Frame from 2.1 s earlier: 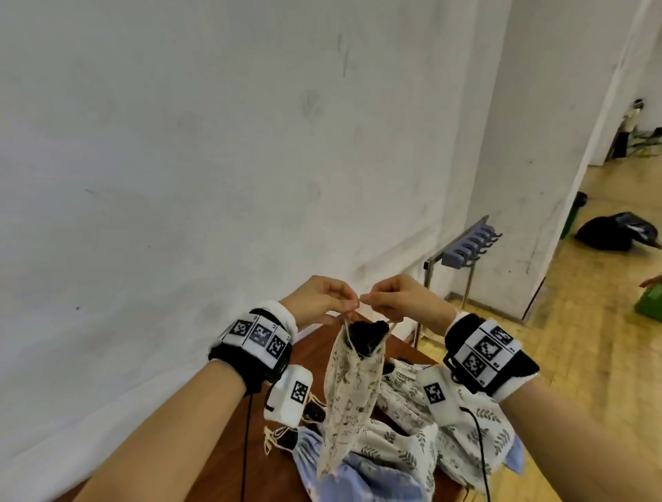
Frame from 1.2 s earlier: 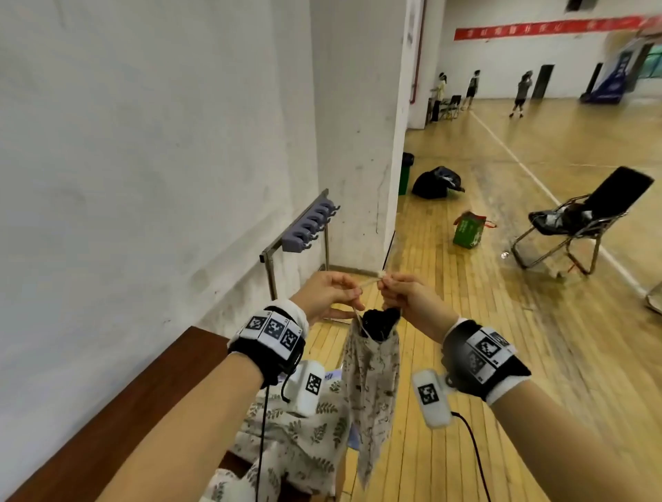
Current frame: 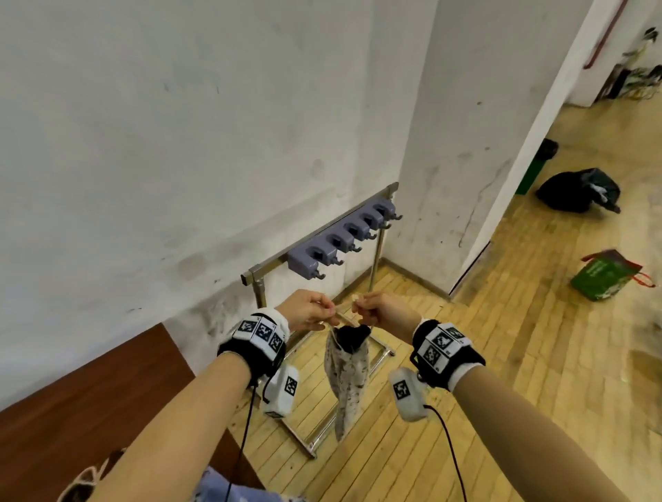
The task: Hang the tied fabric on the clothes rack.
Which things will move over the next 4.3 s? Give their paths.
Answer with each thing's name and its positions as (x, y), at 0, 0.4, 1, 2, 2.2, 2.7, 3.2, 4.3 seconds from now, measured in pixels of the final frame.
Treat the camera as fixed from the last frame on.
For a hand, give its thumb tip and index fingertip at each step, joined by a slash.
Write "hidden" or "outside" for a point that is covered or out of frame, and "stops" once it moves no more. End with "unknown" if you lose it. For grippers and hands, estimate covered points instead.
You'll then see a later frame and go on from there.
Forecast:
cream drawstring bag with small brown print: (348, 373) (337, 330) (324, 334) stops
left hand: (333, 313)/(335, 312) (325, 279)/(324, 278) (312, 285)/(312, 283) (179, 346)/(175, 349) (81, 456)/(88, 451) outside (83, 489)/(97, 489) (41, 469)/(32, 462)
right hand: (356, 306)/(354, 311) (341, 272)/(341, 275) (324, 277)/(326, 277) (242, 266)/(232, 264) (188, 339)/(181, 340) (112, 449)/(101, 458) (131, 443)/(129, 446) (123, 451)/(125, 448)

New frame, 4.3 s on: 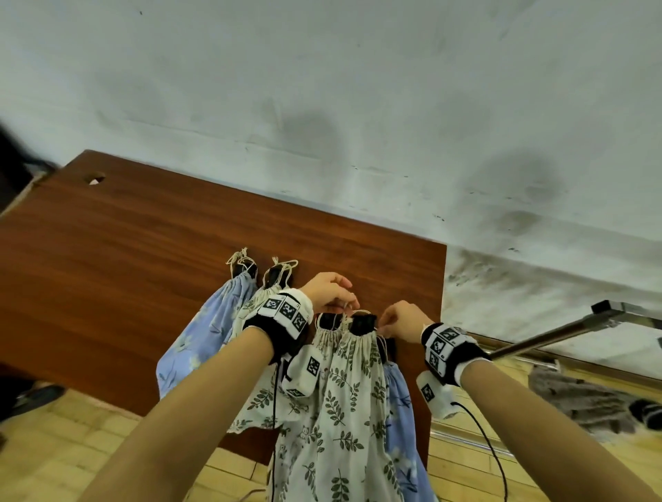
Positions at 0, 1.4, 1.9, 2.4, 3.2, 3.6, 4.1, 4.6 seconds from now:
cream drawstring bag with green leaf print: (339, 414) outside outside outside outside outside stops
left hand: (352, 299)/(350, 288) outside outside outside outside outside (610, 461)/(625, 443) (430, 437)/(432, 432)
right hand: (379, 331)/(379, 327) outside outside outside outside outside outside (589, 408)/(567, 397)

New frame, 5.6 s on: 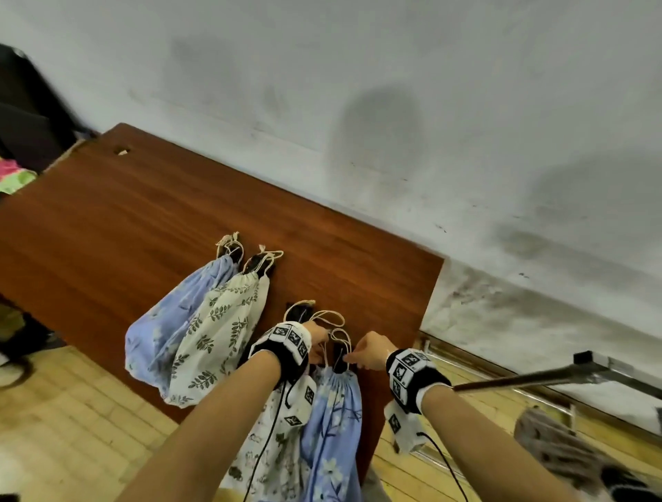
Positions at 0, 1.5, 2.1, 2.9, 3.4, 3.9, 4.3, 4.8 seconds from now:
blue floral drawstring bag: (333, 430) outside outside outside outside outside outside outside
left hand: (328, 343)/(330, 347) (484, 464)/(505, 466) outside outside outside outside outside outside
right hand: (344, 356)/(357, 366) (470, 470)/outside outside outside outside outside outside outside

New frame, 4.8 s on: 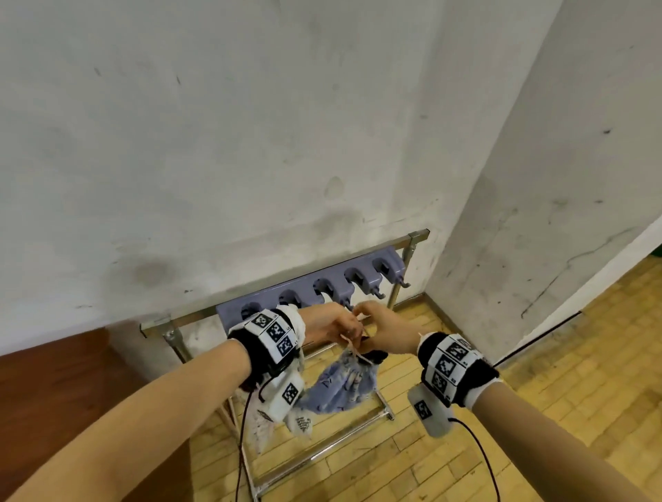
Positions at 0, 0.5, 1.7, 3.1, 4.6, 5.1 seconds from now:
blue floral drawstring bag: (341, 383) (336, 395) (322, 373) hidden hidden hidden
left hand: (356, 329)/(360, 338) (339, 342)/(344, 348) (303, 319)/(303, 314) outside outside outside
right hand: (355, 350)/(353, 324) (349, 340)/(352, 348) (322, 324)/(324, 333) outside outside outside

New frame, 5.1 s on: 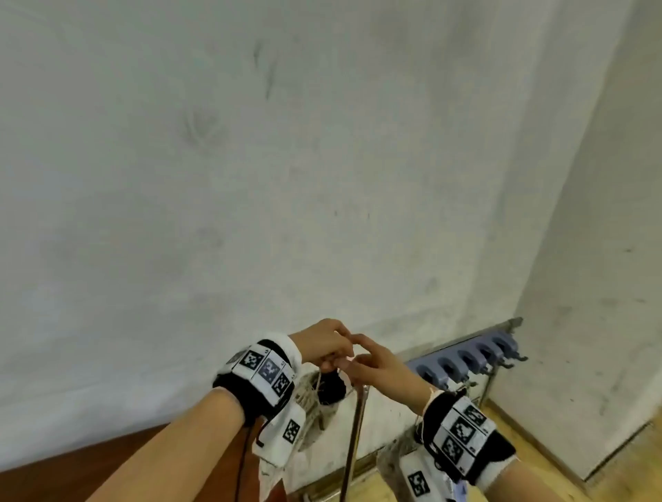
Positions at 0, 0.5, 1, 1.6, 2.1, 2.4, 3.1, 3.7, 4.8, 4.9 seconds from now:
cream drawstring bag with small brown print: (308, 419) (475, 444) (514, 431) (495, 455) (468, 439) (455, 449) (444, 462) (444, 462) hidden hidden
left hand: (347, 352)/(351, 344) (487, 367)/(495, 359) (571, 379)/(564, 370) (513, 378)/(505, 363) (490, 372)/(480, 351) (476, 355)/(476, 358) (470, 351)/(466, 345) (329, 457)/(334, 450) outside outside
right hand: (337, 363)/(336, 345) (494, 374)/(496, 387) (571, 382)/(571, 390) (520, 377)/(524, 381) (493, 371)/(496, 374) (487, 373)/(492, 377) (498, 358)/(491, 361) (362, 405)/(342, 406) outside outside

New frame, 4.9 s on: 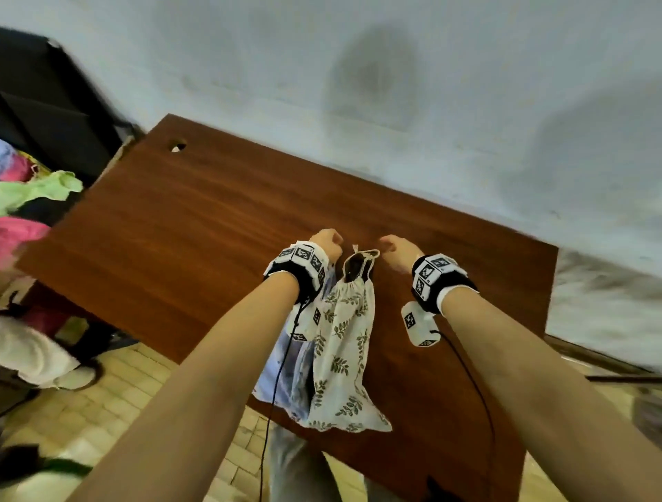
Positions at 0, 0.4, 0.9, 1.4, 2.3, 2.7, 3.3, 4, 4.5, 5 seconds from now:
cream drawstring bag with green leaf print: (343, 352) (342, 353) (335, 345) (350, 347) (436, 391) outside outside outside outside outside
left hand: (333, 251)/(340, 248) (351, 257)/(345, 263) (363, 252)/(361, 251) (378, 262)/(372, 264) (606, 324)/(631, 323) outside outside outside unknown
right hand: (384, 253)/(380, 242) (372, 263)/(374, 259) (373, 252)/(371, 251) (381, 245)/(389, 251) (553, 368)/(603, 392) outside outside outside outside outside

